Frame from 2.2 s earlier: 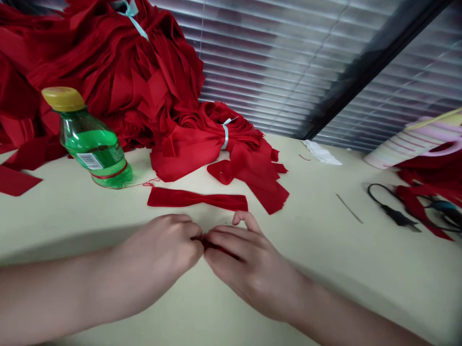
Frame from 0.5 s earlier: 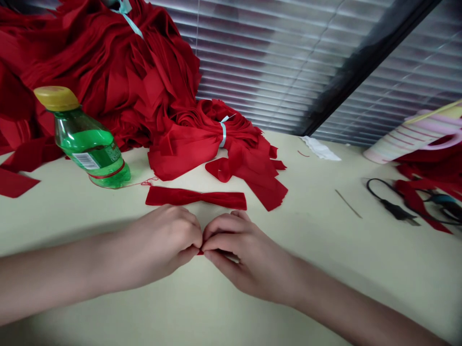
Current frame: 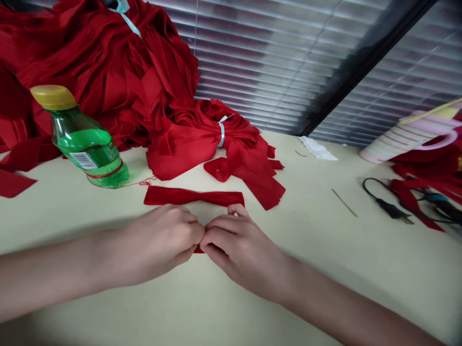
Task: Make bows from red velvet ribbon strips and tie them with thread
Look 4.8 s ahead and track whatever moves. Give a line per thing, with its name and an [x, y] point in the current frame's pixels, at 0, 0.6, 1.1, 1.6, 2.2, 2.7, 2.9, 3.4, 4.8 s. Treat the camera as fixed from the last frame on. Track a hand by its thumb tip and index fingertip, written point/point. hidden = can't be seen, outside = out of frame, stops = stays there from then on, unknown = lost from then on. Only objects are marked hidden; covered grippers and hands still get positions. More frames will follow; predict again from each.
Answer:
red velvet ribbon strip: [199, 249] [201, 248] [203, 246] [201, 243] [202, 246] [200, 246] [199, 246] [203, 243] [200, 238]
left hand: [193, 243]/[189, 253] [199, 240]/[194, 249] [196, 236]/[191, 249] [196, 236]/[189, 247] [185, 237]/[189, 252] [191, 241]/[187, 250] [194, 240]/[188, 249] [189, 248]/[187, 258] [190, 246]/[184, 258]
right hand: [206, 238]/[207, 255] [210, 236]/[209, 250] [203, 241]/[206, 246] [216, 243]/[216, 258] [213, 243]/[216, 256] [212, 255]/[214, 264] [213, 243]/[212, 253] [207, 241]/[206, 249] [220, 247]/[211, 257]

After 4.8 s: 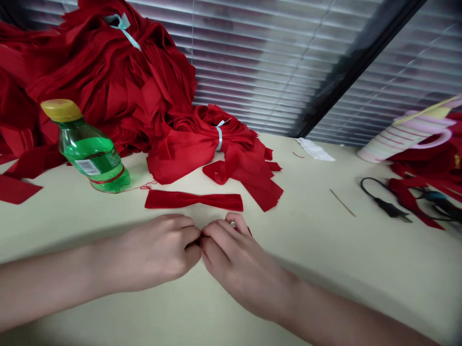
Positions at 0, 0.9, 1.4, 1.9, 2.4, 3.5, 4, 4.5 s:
red velvet ribbon strip: [200, 240] [198, 244] [197, 244] [199, 244] [201, 210] [212, 263] [122, 262] [74, 208]
left hand: [190, 248]/[184, 260] [190, 241]/[185, 255] [192, 242]/[194, 247] [195, 242]/[196, 254] [204, 215]/[200, 221] [217, 266]/[207, 265] [118, 261]/[122, 257] [76, 205]/[85, 209]
right hand: [220, 249]/[211, 258] [208, 240]/[208, 250] [213, 241]/[220, 247] [211, 241]/[217, 244] [276, 174]/[298, 160] [239, 254]/[231, 249] [211, 189]/[205, 181] [139, 190]/[134, 193]

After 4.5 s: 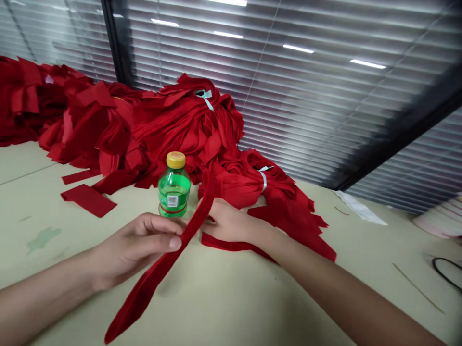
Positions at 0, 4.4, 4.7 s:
red velvet ribbon strip: [180, 243] hidden [282, 293]
thin red thread: hidden [266, 268] [181, 243]
right hand: [202, 225]/[200, 229] [282, 265]/[294, 290] outside

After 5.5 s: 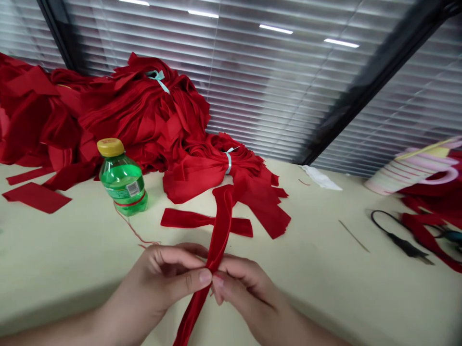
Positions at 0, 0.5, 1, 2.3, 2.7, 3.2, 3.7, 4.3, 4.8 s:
red velvet ribbon strip: [211, 270] [214, 275] [211, 272] outside [192, 260] [191, 244] [192, 253] [202, 327] [194, 255]
thin red thread: [141, 239] [144, 240] [144, 241] [149, 243] [129, 236] [118, 226] [123, 231] [141, 243] [129, 234]
left hand: [216, 273]/[216, 281] [220, 299]/[223, 281] [214, 270]/[215, 286] outside [182, 264]/[186, 284] [194, 242]/[195, 257] [196, 249]/[196, 266] [192, 322]/outside [185, 260]/[192, 271]
right hand: [212, 272]/[228, 304] [214, 277]/[231, 302] [213, 276]/[232, 301] [218, 333]/[246, 345] [202, 296]/[196, 299] [207, 270]/[206, 289] [207, 267]/[213, 291] [212, 312]/[214, 330] [207, 284]/[196, 275]

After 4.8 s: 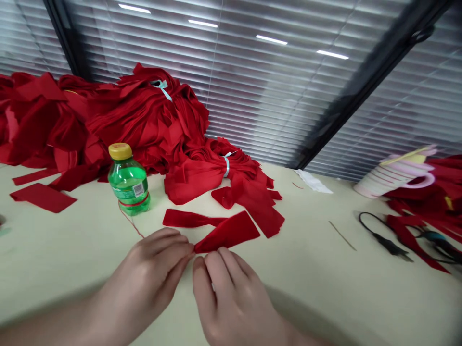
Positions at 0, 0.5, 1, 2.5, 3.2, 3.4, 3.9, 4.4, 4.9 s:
red velvet ribbon strip: [196, 249] [197, 243] [198, 246] [200, 252] [195, 240] [193, 233] [197, 241] [201, 248] [207, 299]
thin red thread: [137, 230] [132, 224] [136, 224] [137, 224] [137, 224] [130, 217] [139, 224] [140, 223] [152, 249]
left hand: [188, 253]/[194, 263] [199, 240]/[199, 246] [201, 245]/[201, 253] [201, 249]/[198, 265] [187, 243]/[196, 246] [185, 235]/[192, 237] [186, 252]/[199, 251] [201, 247]/[200, 244] [203, 303]/[198, 295]
right hand: [208, 274]/[198, 267] [210, 256]/[205, 271] [212, 268]/[218, 281] [214, 262]/[210, 272] [204, 292]/[203, 307] [204, 273]/[202, 285] [198, 251]/[198, 253] [199, 258]/[200, 257] [206, 313]/[209, 280]

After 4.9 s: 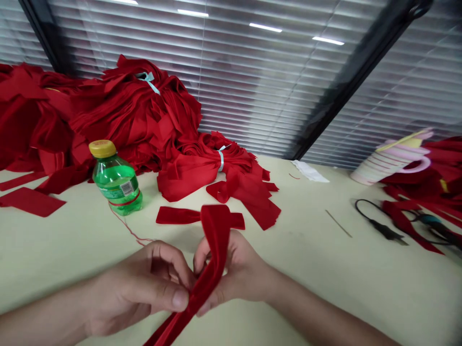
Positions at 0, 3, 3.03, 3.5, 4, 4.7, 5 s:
red velvet ribbon strip: [196, 298] [227, 267] [222, 262] [207, 260] [206, 270] [213, 276] [212, 282]
second red velvet ribbon strip: hidden [151, 262] [151, 262] [203, 255] [210, 257] [214, 257] [214, 260]
right hand: [194, 312]/[198, 278] [242, 274]/[227, 264] [234, 270]/[221, 261] [245, 265]/[231, 235] [262, 289]/[263, 271] [268, 279]/[276, 281] [274, 289]/[277, 264]

